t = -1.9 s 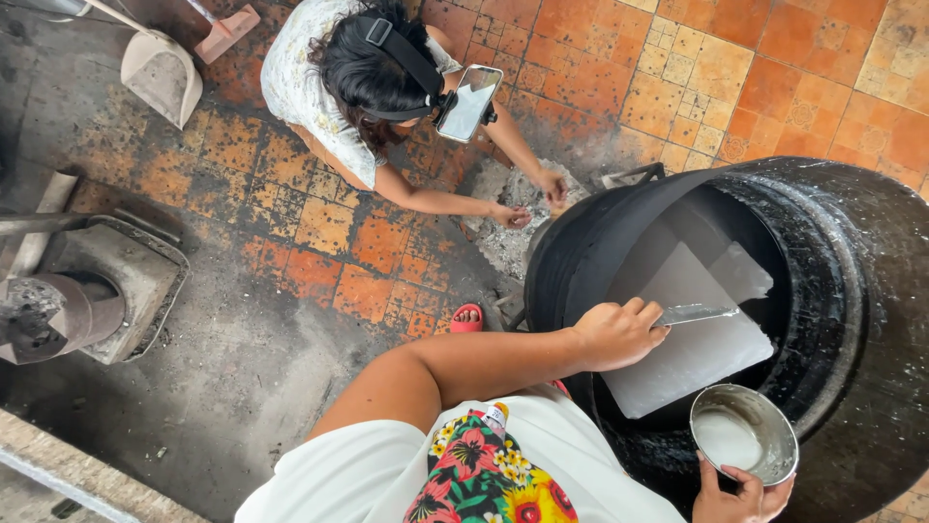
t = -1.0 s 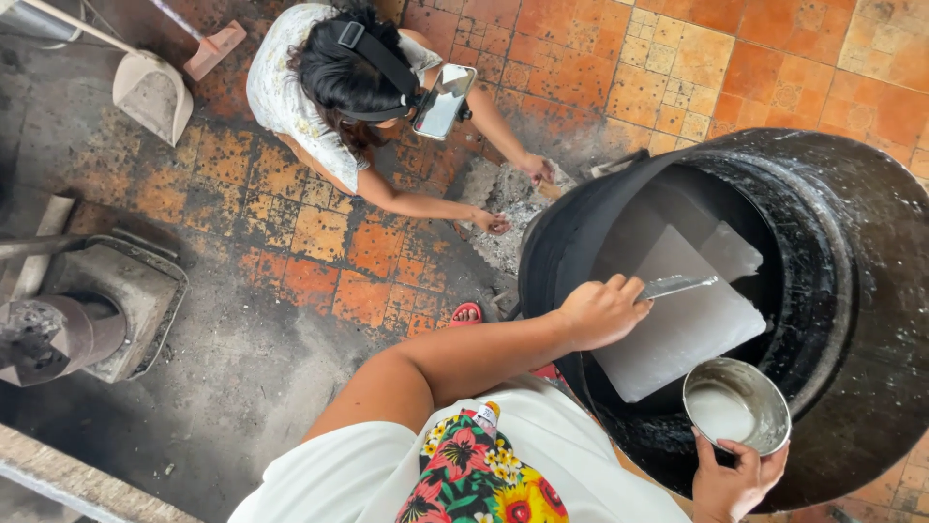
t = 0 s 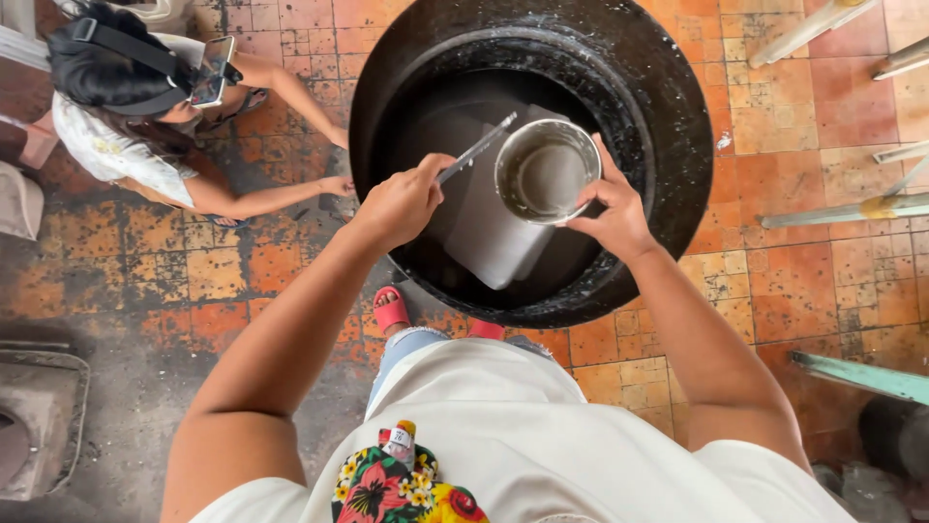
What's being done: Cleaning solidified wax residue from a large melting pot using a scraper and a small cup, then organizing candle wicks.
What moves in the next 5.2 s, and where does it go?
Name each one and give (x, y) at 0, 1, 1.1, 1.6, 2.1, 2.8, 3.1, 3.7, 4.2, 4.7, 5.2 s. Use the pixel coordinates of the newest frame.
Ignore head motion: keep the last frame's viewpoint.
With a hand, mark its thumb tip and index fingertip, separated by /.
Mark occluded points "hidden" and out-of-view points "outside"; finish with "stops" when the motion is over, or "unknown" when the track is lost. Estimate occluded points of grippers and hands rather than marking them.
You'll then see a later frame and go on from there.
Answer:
small metal cup: (547, 171) (540, 183) (548, 176) (526, 196) (509, 178) (512, 132) (514, 130) (511, 132) (519, 131) (510, 147) (496, 189)
scraper knife: (467, 154) (477, 147) (484, 142) (502, 167) (488, 155) (486, 136) (494, 160) (496, 150) (488, 134) (499, 157) (489, 184)
left hand: (431, 186)/(449, 159) (502, 194)/(483, 184) (486, 187)/(473, 169) (472, 186)/(509, 163) (464, 182)/(497, 153) (461, 161)/(485, 120) (467, 181)/(495, 150) (475, 184)/(498, 140) (459, 170)/(484, 137) (469, 187)/(499, 157) (475, 205)/(487, 193)
right hand: (558, 220)/(575, 203) (576, 197)/(581, 140) (588, 194)/(587, 133) (551, 160)/(497, 145) (536, 139)/(489, 124) (549, 120)/(521, 74) (553, 120)/(544, 69) (542, 121)/(546, 73) (561, 128)/(552, 79) (544, 139)/(535, 90) (525, 166)/(494, 163)

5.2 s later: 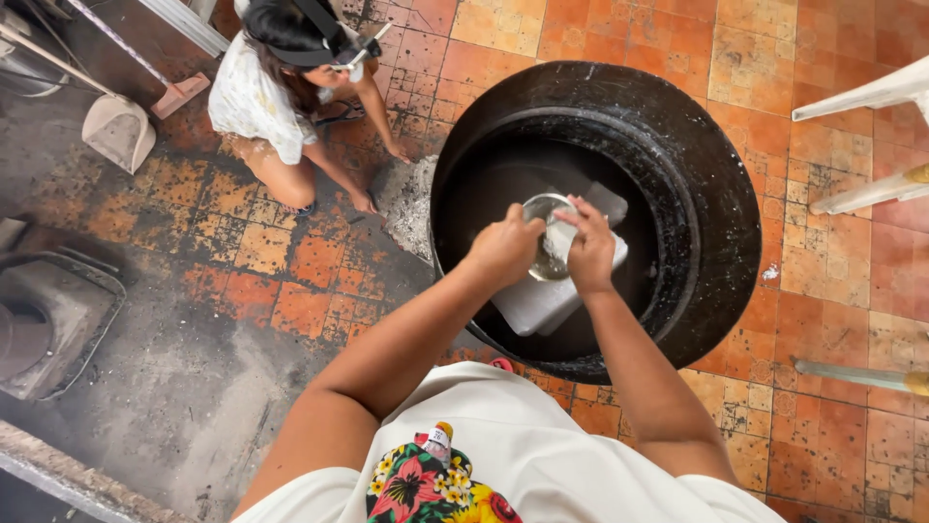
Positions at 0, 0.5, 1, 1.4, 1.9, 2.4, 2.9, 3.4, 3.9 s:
small metal cup: (550, 235) (542, 232) (550, 240) (551, 240) (550, 244) (545, 246) (537, 236) (526, 219) (554, 236)
scraper knife: (546, 228) (551, 255) (568, 261) (568, 262) (569, 267) (561, 269) (553, 260) (533, 238) (510, 226)
left hand: (528, 242)/(541, 236) (552, 269)/(555, 231) (385, 284)/(385, 295) (358, 283)/(380, 306) (376, 239)/(423, 261) (390, 307)/(431, 325) (466, 296)/(471, 313) (526, 264)/(531, 246) (475, 235)/(490, 234)
right hand: (582, 223)/(555, 213) (566, 231)/(557, 238) (575, 231)/(565, 250) (573, 231)/(565, 249) (578, 255)/(567, 256) (568, 238)/(559, 255) (559, 229)/(551, 246) (542, 218)/(535, 239) (589, 242)/(585, 201)

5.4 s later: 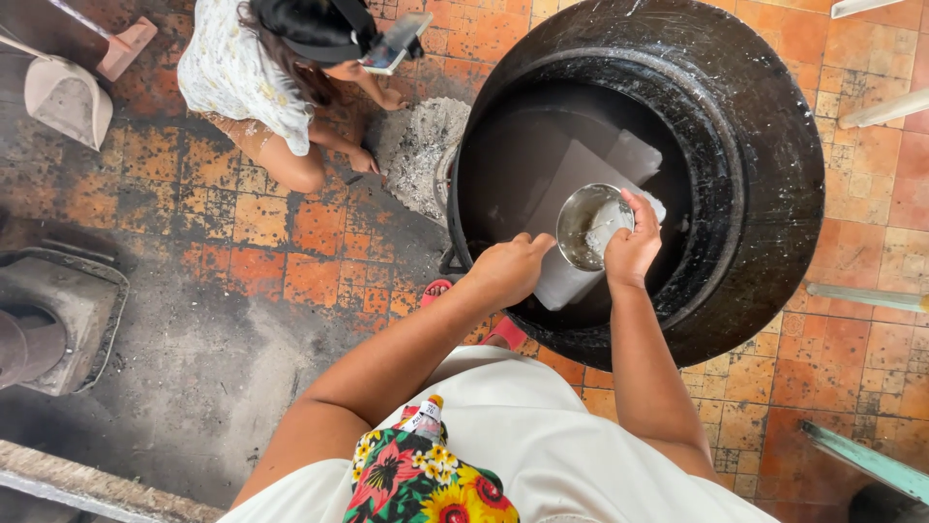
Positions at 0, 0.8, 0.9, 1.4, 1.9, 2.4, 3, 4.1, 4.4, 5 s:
small metal cup: (595, 227) (599, 213) (597, 202) (606, 174) (612, 172) (612, 170) (608, 174) (646, 140) (666, 121) (669, 112)
scraper knife: (559, 238) (557, 201) (560, 200) (570, 165) (585, 204) (590, 206) (592, 211) (610, 117) (636, 84) (628, 103)
left hand: (522, 256)/(542, 250) (513, 220)/(540, 206) (513, 216)/(547, 201) (550, 181)/(572, 162) (561, 224)/(585, 198) (543, 224)/(580, 201) (566, 247)/(586, 217) (561, 148)/(607, 111) (566, 117)/(631, 85) (583, 123)/(637, 91)
right hand: (633, 229)/(623, 188) (639, 220)/(633, 175) (640, 212)/(634, 165) (646, 181)/(659, 127) (654, 178)/(676, 132) (656, 176)/(683, 130) (653, 165)/(675, 138) (691, 127)/(699, 72) (717, 101)/(733, 31) (712, 84)/(730, 7)

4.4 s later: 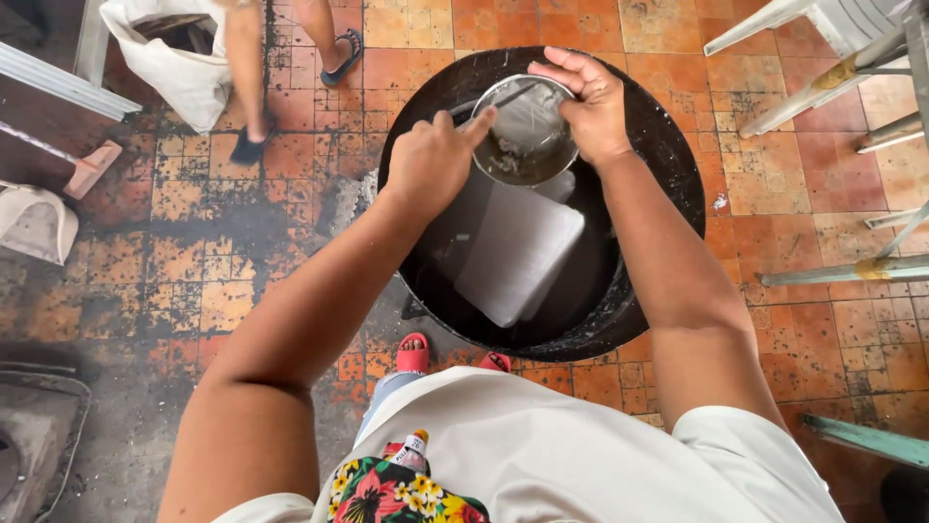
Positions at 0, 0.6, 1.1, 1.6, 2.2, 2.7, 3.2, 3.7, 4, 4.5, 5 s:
small metal cup: (525, 129) (525, 121) (522, 130) (525, 140) (525, 138) (518, 147) (505, 158) (492, 153) (489, 164) (516, 136) (539, 173)
scraper knife: (496, 106) (495, 122) (503, 116) (505, 108) (493, 155) (488, 149) (475, 160) (479, 169) (480, 196) (467, 190) (443, 173)
left hand: (450, 142)/(492, 107) (463, 143)/(500, 112) (460, 140)/(502, 110) (457, 130)/(498, 108) (464, 156)/(493, 144) (451, 160)/(489, 143) (446, 171)/(472, 160) (446, 199)/(480, 165) (466, 241)/(478, 193) (476, 245)/(464, 191) (458, 218)/(464, 204)
right hand: (560, 108)/(548, 53) (550, 94)/(539, 37) (550, 101)/(536, 47) (548, 110)/(529, 56) (546, 108)/(521, 56) (534, 116)/(508, 68) (522, 128)/(493, 85) (514, 130)/(494, 90) (490, 144)/(454, 124) (470, 134)/(453, 138) (579, 151)/(538, 123)

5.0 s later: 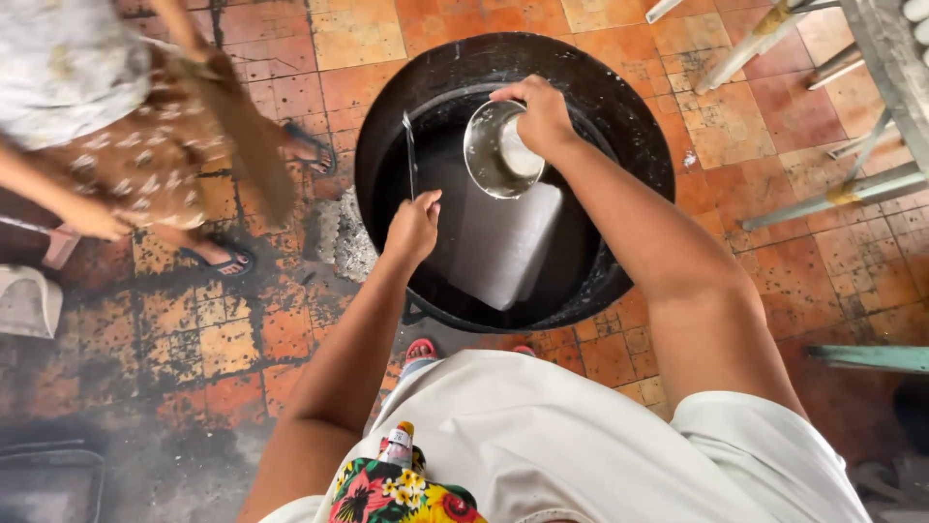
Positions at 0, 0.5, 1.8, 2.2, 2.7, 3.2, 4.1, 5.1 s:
small metal cup: (504, 147) (626, 197) (655, 152) (657, 149) (664, 145) (675, 143) (676, 142) (669, 146)
scraper knife: (412, 163) (552, 141) (616, 176) (612, 150) (624, 150) (631, 160) (624, 141) (625, 151)
left hand: (434, 203)/(438, 191) (571, 188)/(558, 203) (599, 201)/(611, 183) (586, 184)/(608, 156) (599, 180)/(621, 155) (603, 185)/(624, 164) (597, 180)/(618, 152) (605, 196)/(624, 156)
right hand: (537, 119)/(494, 99) (644, 171)/(623, 150) (677, 126)/(681, 104) (685, 132)/(685, 103) (694, 134)/(695, 101) (699, 120)/(704, 97) (705, 132)/(708, 97) (690, 137)/(684, 111)

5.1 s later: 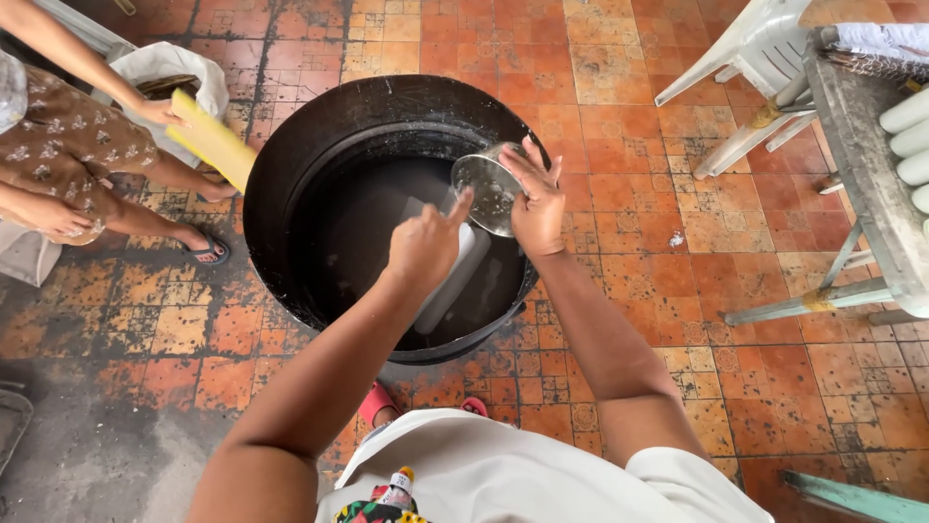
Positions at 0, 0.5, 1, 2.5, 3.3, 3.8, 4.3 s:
small metal cup: (493, 189) (491, 192) (499, 191) (495, 178) (507, 164) (494, 194) (534, 184)
scraper knife: (467, 190) (461, 182) (471, 218) (472, 174) (469, 187) (457, 228) (472, 213)
left hand: (444, 230)/(467, 195) (434, 223)/(457, 186) (425, 249)/(459, 223) (447, 194)/(474, 176) (439, 225)/(470, 186) (447, 258)/(457, 223) (446, 257)/(451, 235)
right hand: (523, 186)/(498, 155) (525, 183)/(496, 154) (534, 183)/(506, 159) (535, 166)/(500, 125) (508, 197)/(490, 195) (498, 223)/(482, 218) (563, 184)/(575, 162)

